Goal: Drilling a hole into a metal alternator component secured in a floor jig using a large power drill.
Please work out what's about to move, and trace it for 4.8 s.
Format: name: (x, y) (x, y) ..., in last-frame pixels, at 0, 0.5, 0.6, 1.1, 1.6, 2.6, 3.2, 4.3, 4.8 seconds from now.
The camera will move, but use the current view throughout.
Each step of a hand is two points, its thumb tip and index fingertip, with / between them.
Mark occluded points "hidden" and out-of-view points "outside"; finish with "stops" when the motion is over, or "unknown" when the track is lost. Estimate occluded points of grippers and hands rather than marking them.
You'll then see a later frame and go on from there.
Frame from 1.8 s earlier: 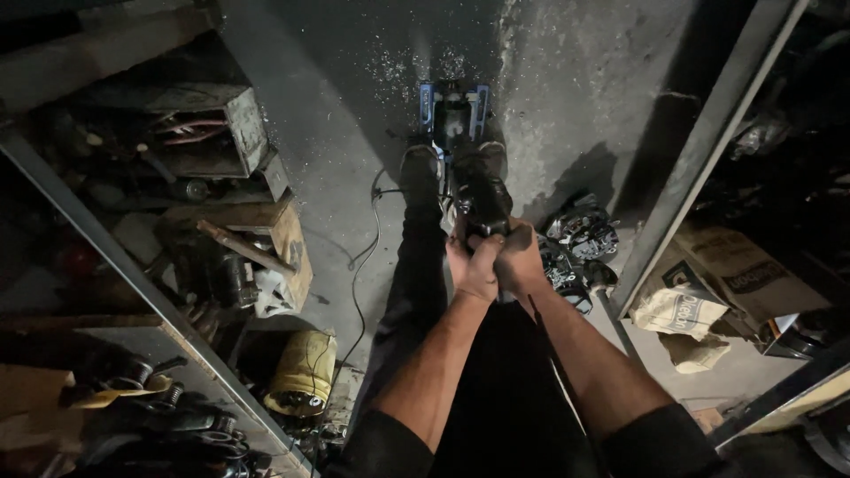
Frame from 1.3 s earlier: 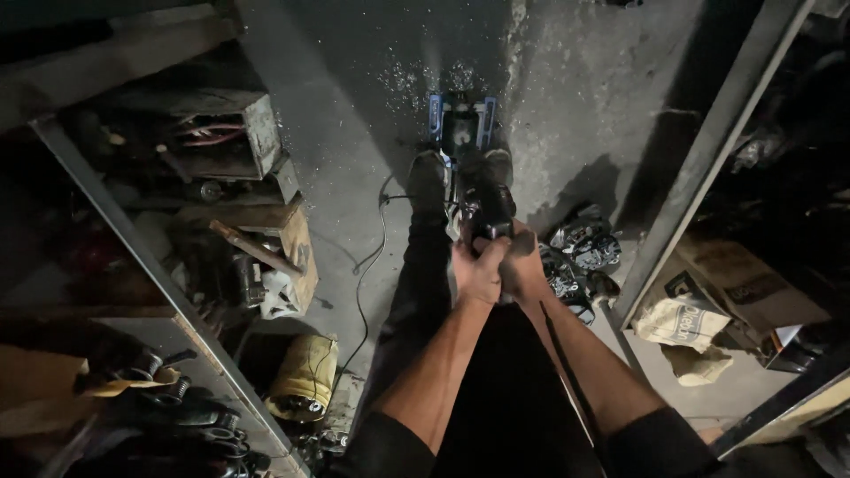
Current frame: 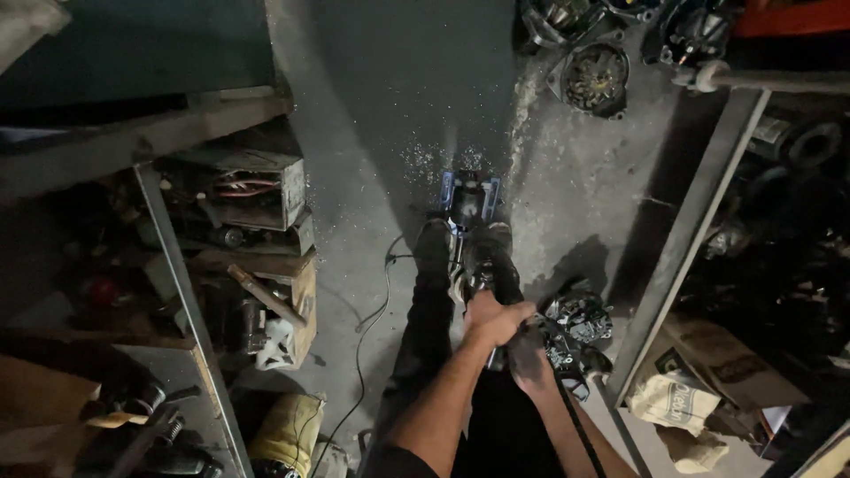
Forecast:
left hand: (531, 310)/(508, 303) (518, 299)/(509, 286) (523, 305)/(510, 289) (519, 298)/(505, 287) (517, 304)/(503, 292) (502, 304)/(498, 295) stops
right hand: (505, 318)/(503, 311) (500, 296)/(491, 296) (498, 296)/(490, 290) (503, 304)/(498, 290) (505, 303)/(500, 300) (489, 301)/(492, 300) stops

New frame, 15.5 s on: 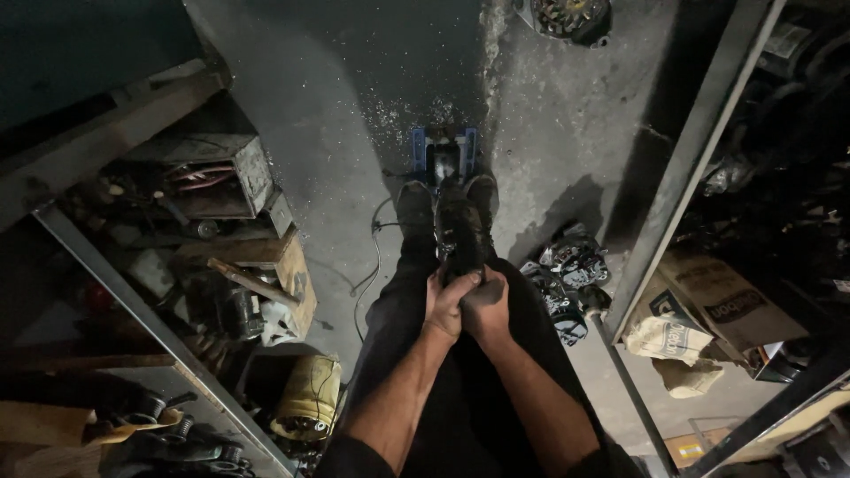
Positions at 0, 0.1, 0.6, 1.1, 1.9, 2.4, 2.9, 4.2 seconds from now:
large gray and black corded power drill: (460, 236) (461, 235) (459, 234) (460, 235) (457, 235) (458, 235) (457, 233) outside
left hand: (471, 275)/(475, 262) (470, 276)/(476, 264) (467, 275)/(473, 267) (469, 277)/(475, 263) (467, 276)/(474, 263) (468, 277)/(477, 267) (466, 268)/(469, 253) outside
right hand: (463, 276)/(462, 279) (460, 277)/(459, 278) (459, 278)/(456, 277) (458, 279)/(457, 278) (458, 280)/(454, 282) (458, 278)/(456, 278) (463, 268)/(458, 258) unknown

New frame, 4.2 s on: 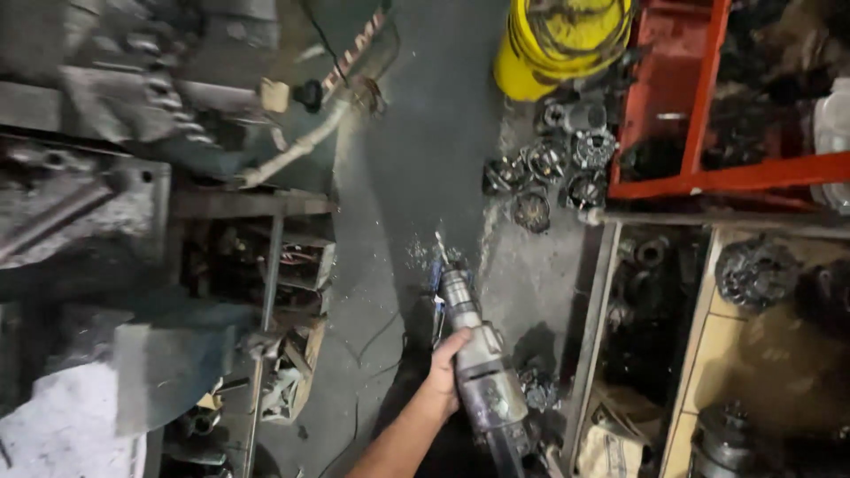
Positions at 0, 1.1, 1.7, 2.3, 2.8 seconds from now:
large gray and black corded power drill: (483, 372) (488, 371) (364, 329) (364, 398) (382, 410)
left hand: (465, 330)/(488, 331) (497, 371)/(483, 331) (365, 317)/(355, 261) (376, 394)/(345, 343) (387, 395)/(374, 365)

